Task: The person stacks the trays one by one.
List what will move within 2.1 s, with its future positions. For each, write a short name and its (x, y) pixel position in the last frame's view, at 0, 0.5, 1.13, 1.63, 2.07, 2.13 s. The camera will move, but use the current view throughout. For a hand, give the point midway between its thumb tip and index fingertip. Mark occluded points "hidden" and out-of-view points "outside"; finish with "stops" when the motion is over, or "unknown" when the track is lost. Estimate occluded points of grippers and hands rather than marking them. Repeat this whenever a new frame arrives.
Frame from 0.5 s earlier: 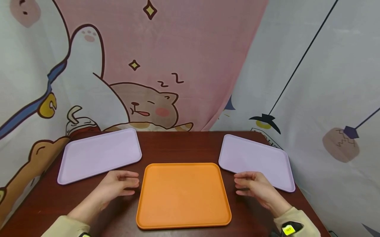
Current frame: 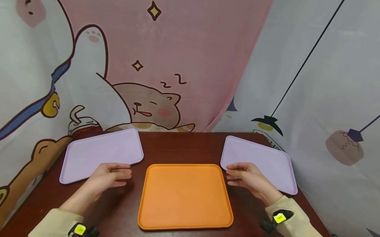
left hand: (133, 170) (114, 162) (90, 160) (72, 164) (65, 167) (64, 167)
right hand: (231, 170) (214, 162) (188, 154) (175, 148) (169, 147) (168, 147)

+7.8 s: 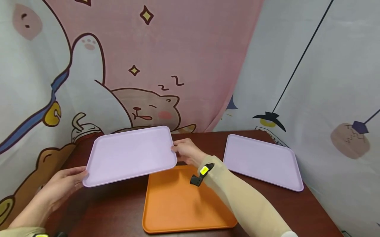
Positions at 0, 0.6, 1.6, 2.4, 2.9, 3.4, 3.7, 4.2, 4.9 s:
lavender plastic tray: (132, 155) (142, 161) (164, 163) (180, 171) (185, 177) (187, 183) (187, 186) (187, 190) (188, 193)
left hand: (92, 170) (105, 164) (126, 163) (143, 166) (148, 172) (150, 177) (151, 181) (151, 186) (152, 193)
right hand: (173, 147) (184, 151) (208, 156) (227, 169) (231, 176) (232, 181) (231, 184) (231, 187) (231, 190)

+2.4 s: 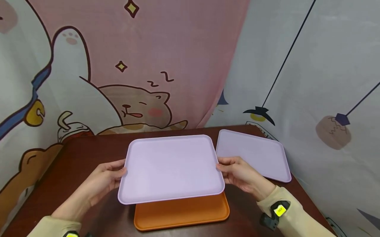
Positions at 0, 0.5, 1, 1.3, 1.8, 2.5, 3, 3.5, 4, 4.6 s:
lavender plastic tray: (171, 168) (176, 174) (178, 179) (178, 182) (178, 186) (180, 190) stops
left hand: (133, 165) (138, 170) (140, 175) (141, 179) (142, 184) (143, 190) (142, 191) (141, 194) stops
right hand: (217, 164) (221, 171) (222, 176) (222, 179) (222, 182) (222, 185) (222, 186) (222, 188) (225, 188) (225, 189)

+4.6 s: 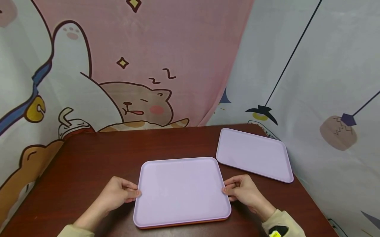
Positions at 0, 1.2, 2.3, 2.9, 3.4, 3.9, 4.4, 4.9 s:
left hand: (144, 193) (144, 194) (157, 165) (170, 157) (181, 154) (193, 152) (208, 150) (218, 150)
right hand: (227, 188) (227, 189) (252, 176) (264, 172) (274, 170) (287, 167) (297, 168) (299, 172)

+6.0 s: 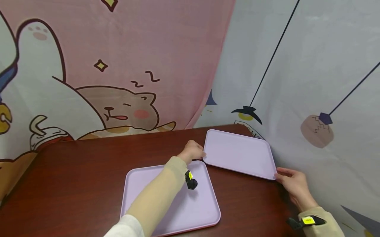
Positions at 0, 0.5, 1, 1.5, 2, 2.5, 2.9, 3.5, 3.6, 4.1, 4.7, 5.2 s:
lavender plastic tray: (239, 153) (239, 154) (239, 153) (238, 153) (230, 153) (223, 152) (218, 152) (210, 154) (209, 154) (202, 156) (194, 159) (188, 161)
left hand: (209, 153) (208, 153) (207, 151) (205, 150) (195, 151) (186, 153) (180, 155) (171, 161) (169, 162) (162, 166) (151, 172) (145, 176)
right hand: (280, 172) (281, 171) (281, 171) (278, 170) (271, 169) (267, 166) (262, 165) (256, 164) (255, 164) (250, 164) (242, 165) (237, 167)

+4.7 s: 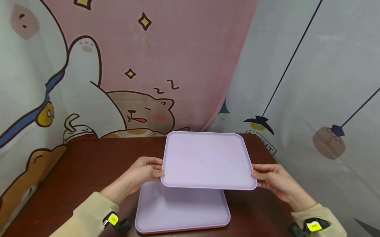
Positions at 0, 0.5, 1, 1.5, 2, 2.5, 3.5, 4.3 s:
lavender plastic tray: (208, 159) (203, 161) (197, 164) (194, 167) (190, 171) (188, 174) (187, 182) (185, 188)
left hand: (169, 170) (163, 172) (158, 176) (154, 179) (151, 183) (149, 187) (147, 196) (146, 203)
right hand: (253, 169) (248, 171) (243, 173) (241, 176) (237, 179) (235, 181) (234, 187) (232, 193)

